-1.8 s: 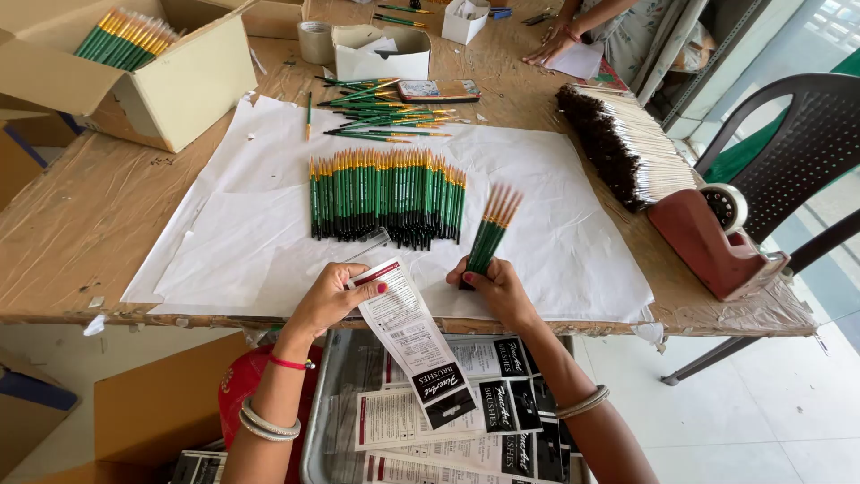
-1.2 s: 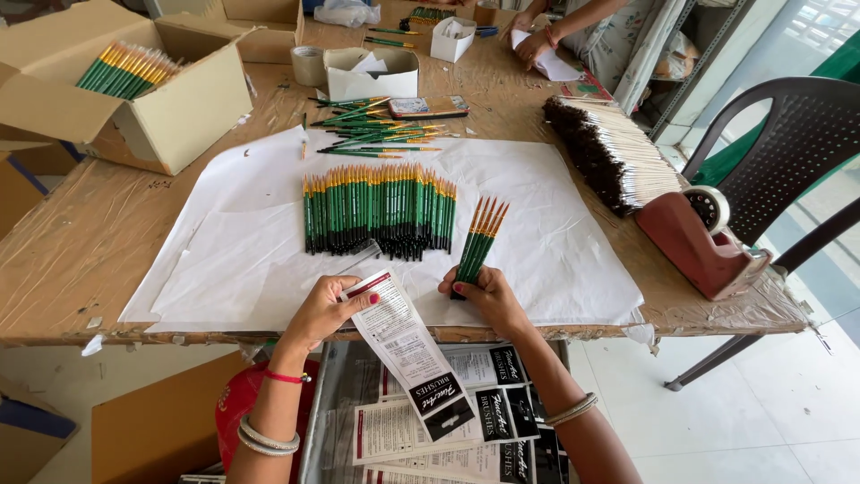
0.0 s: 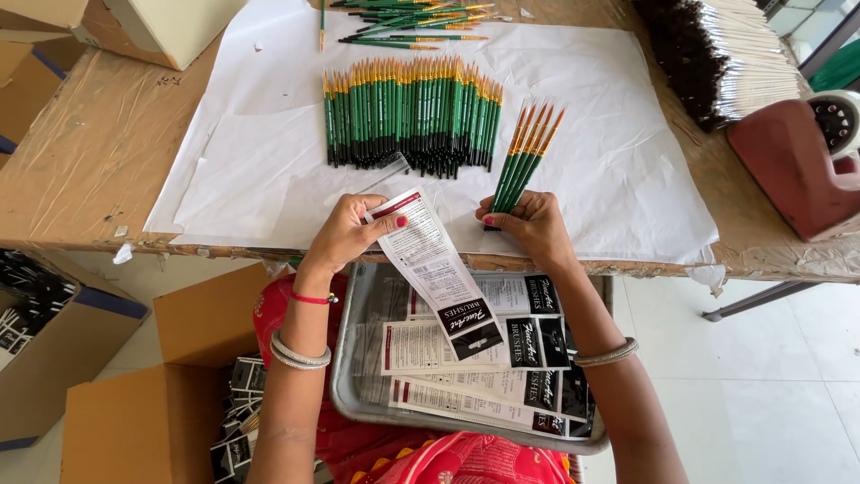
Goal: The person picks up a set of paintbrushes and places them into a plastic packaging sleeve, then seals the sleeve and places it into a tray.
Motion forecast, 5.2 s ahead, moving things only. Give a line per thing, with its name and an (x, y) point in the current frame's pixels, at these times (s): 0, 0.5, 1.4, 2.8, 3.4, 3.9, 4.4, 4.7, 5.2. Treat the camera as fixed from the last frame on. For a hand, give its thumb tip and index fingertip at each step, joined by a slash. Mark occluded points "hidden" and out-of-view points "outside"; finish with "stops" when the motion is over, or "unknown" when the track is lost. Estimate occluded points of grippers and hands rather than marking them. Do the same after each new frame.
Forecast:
bunch of green paintbrushes: (521, 167) (519, 166) (520, 168) (515, 168) (511, 168) (516, 165) (519, 169) (516, 177) (528, 240)
printed plastic brush sleeve: (434, 273) (435, 272) (433, 272) (426, 270) (428, 265) (429, 264) (428, 268) (431, 265) (466, 363)
left hand: (405, 222)/(408, 220) (403, 223)/(408, 219) (402, 222)/(407, 219) (400, 223)/(404, 218) (399, 221)/(404, 216) (398, 220)/(405, 215) (399, 222)/(404, 218) (405, 231)/(409, 214) (451, 368)/(484, 340)
right hand: (489, 216)/(485, 205) (489, 216)/(484, 204) (488, 220)/(477, 208) (485, 219)/(472, 210) (480, 223)/(472, 212) (486, 219)/(472, 206) (488, 223)/(471, 206) (489, 209)/(476, 198) (556, 171)/(543, 155)

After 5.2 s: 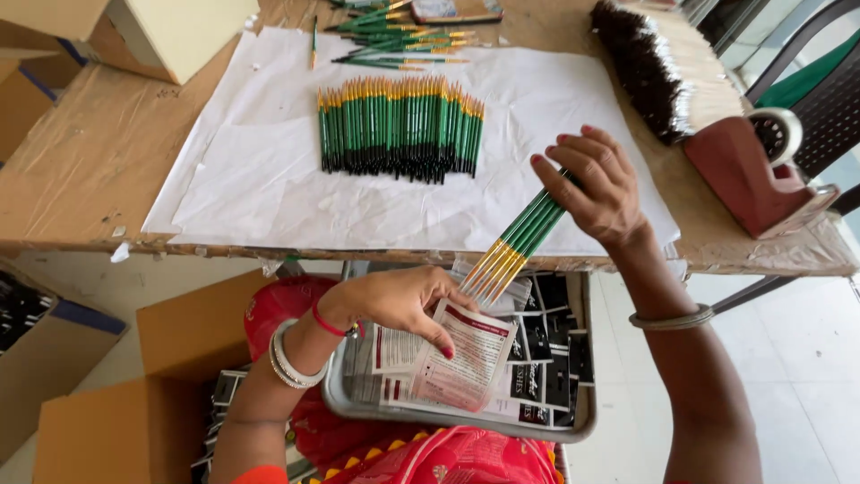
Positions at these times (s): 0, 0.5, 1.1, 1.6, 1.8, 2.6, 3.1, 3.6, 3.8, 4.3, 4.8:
bunch of green paintbrushes: (521, 239) (507, 272) hidden hidden hidden hidden hidden hidden hidden hidden hidden
printed plastic brush sleeve: (465, 355) (450, 347) (484, 299) (477, 341) (481, 337) (498, 355) (511, 348) (506, 360) (504, 356) (490, 347) (560, 208)
left hand: (451, 360)/(481, 334) (465, 319)/(466, 297) (470, 309)/(463, 290) (475, 296)/(456, 235) (478, 278)/(491, 271) (502, 319)/(516, 308) (492, 311)/(513, 288) (482, 330)/(489, 320) (467, 342)/(483, 336) (469, 335)/(464, 318) (383, 340)/(387, 335)
right hand: (545, 176)/(534, 162) (517, 205)/(505, 196) (466, 361)/(470, 304) (474, 341)/(472, 334) (500, 314)/(517, 276) (513, 305)/(516, 290) (584, 315)/(582, 287) (557, 331)/(554, 331) (555, 351)/(546, 348) (537, 337)/(544, 319) (613, 272)/(604, 256)

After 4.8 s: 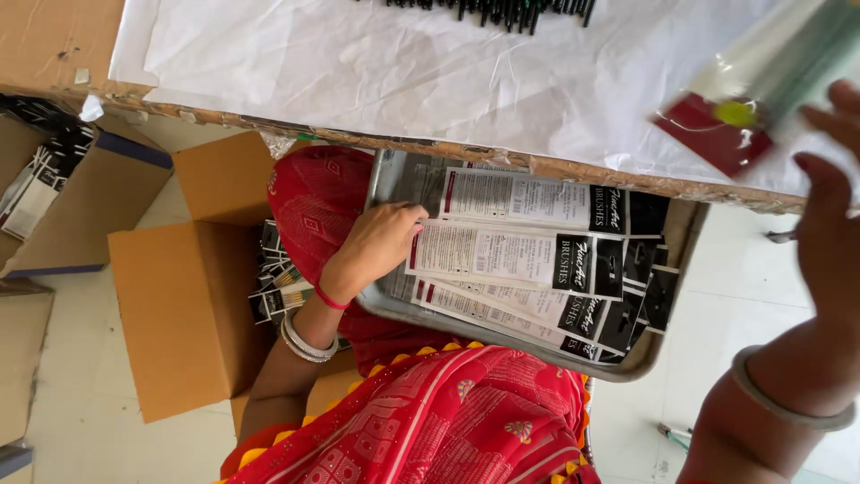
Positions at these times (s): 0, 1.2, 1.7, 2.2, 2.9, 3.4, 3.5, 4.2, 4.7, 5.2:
printed plastic brush sleeve: (766, 81) outside stops
printed plastic brush sleeve: (532, 258) (494, 239) (497, 222) (544, 254) (555, 316) (520, 284) (527, 288) (520, 303) (511, 289) (526, 310)
left hand: (420, 228)/(426, 221) (414, 230)/(413, 206) (246, 174)/(235, 149) (526, 212)/(541, 180) (573, 258)/(594, 243) (516, 227)/(543, 193) (524, 239)/(550, 215) (486, 262)/(505, 261) (470, 240)/(491, 241) (464, 252)/(455, 238)
right hand: (797, 202)/(791, 174) (505, 261)/(496, 204) (515, 267)/(514, 233) (532, 276)/(536, 248) (591, 255)/(606, 213) (788, 224)/(786, 182) (648, 259)/(657, 212) (611, 271)/(588, 268) (605, 270)/(577, 258) (520, 320)/(508, 306)

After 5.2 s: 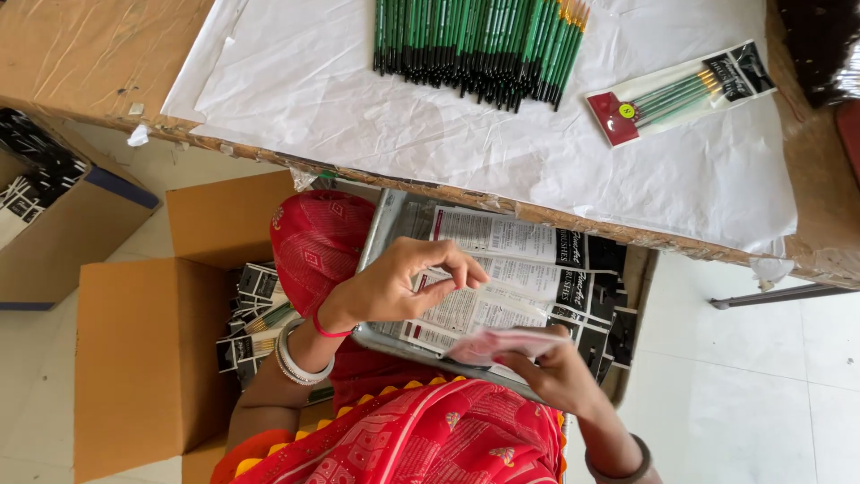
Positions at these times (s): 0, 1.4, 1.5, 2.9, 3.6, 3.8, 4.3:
printed plastic brush sleeve: (508, 347) (695, 122) stops
printed plastic brush sleeve: hidden (469, 315) (511, 308) (516, 307) (512, 327) (514, 321) (799, 399)
left hand: (461, 292)/(455, 279) (328, 240)/(338, 216) (447, 297)/(462, 243) (513, 267)/(534, 236) (489, 300)/(510, 293) (505, 296)/(508, 281) (448, 279)/(453, 279)
right hand: (501, 361)/(491, 347) (511, 317)/(516, 291) (499, 341)/(496, 323) (596, 290)/(602, 257) (595, 315)/(578, 307) (572, 306)/(582, 297) (785, 357)/(777, 337)

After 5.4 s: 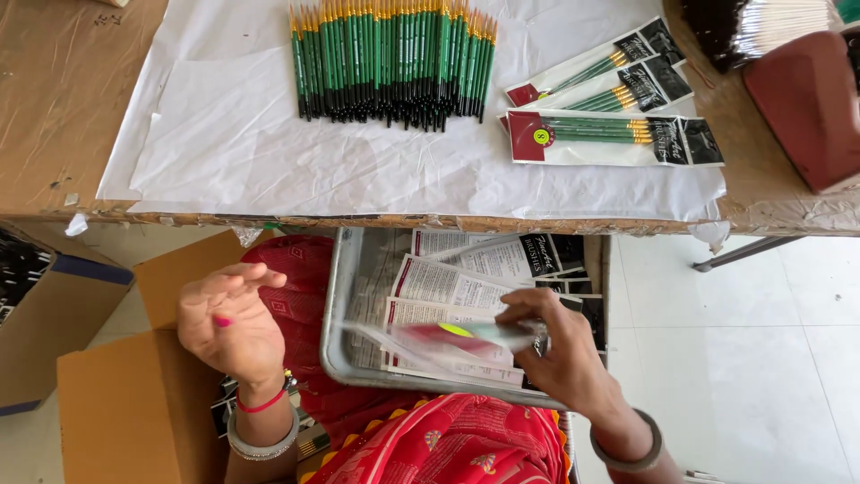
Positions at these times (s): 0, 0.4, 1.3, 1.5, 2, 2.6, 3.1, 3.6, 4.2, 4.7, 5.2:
printed plastic brush sleeve: (450, 339) (491, 327) (469, 344) (468, 343) (470, 343) (462, 337) (735, 342) (586, 156) stops
printed plastic brush sleeve: hidden hidden hidden hidden hidden hidden (472, 302) (472, 302) (474, 318) (465, 349) (469, 377)
left hand: (250, 300)/(256, 279) (477, 303)/(489, 283) (451, 313)/(467, 279) (445, 303)/(460, 268) (444, 306)/(444, 295) (442, 312)/(435, 301) (394, 312)/(391, 307) (382, 301)/(381, 295) (370, 293)/(369, 289) (453, 311)/(466, 285) (487, 317)/(500, 296)
right hand: (503, 327)/(505, 300) (470, 352)/(468, 321) (689, 256)/(683, 239) (663, 272)/(651, 251) (525, 301)/(523, 299) (507, 316)/(515, 311) (598, 302)/(589, 276) (465, 313)/(482, 288) (463, 312)/(469, 309) (463, 367)/(463, 345) (486, 321)/(477, 289)

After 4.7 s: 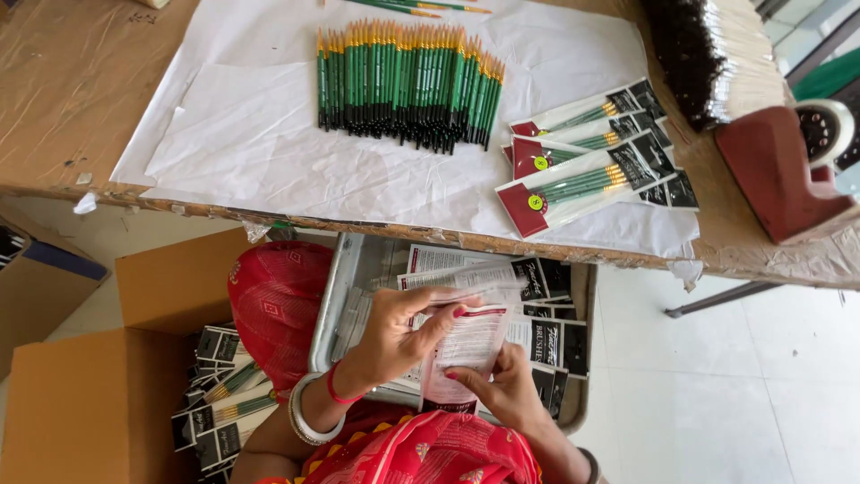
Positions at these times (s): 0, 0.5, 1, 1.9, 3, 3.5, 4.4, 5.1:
printed plastic brush sleeve: (465, 352) (469, 376) (485, 367) (476, 373) (582, 155) stops
printed plastic brush sleeve: (457, 360) (457, 360) (457, 360) (457, 360) (457, 360) (457, 360) (435, 362) (419, 365)
gray metal tray: (453, 327) (453, 327) (453, 327) (453, 327) (452, 320) (448, 325) (442, 320) (432, 312)
left hand: (458, 314)/(471, 292) (490, 321)/(503, 303) (482, 338)/(499, 291) (453, 343)/(471, 341) (338, 310)/(324, 286) (324, 318)/(331, 295) (316, 302)/(299, 272) (286, 293)/(283, 270)
right hand: (456, 376)/(457, 355) (490, 324)/(486, 291) (654, 301)/(652, 292) (549, 346)/(542, 346) (626, 261)/(635, 242) (571, 335)/(566, 319) (457, 373)/(463, 330) (441, 356)/(445, 335)

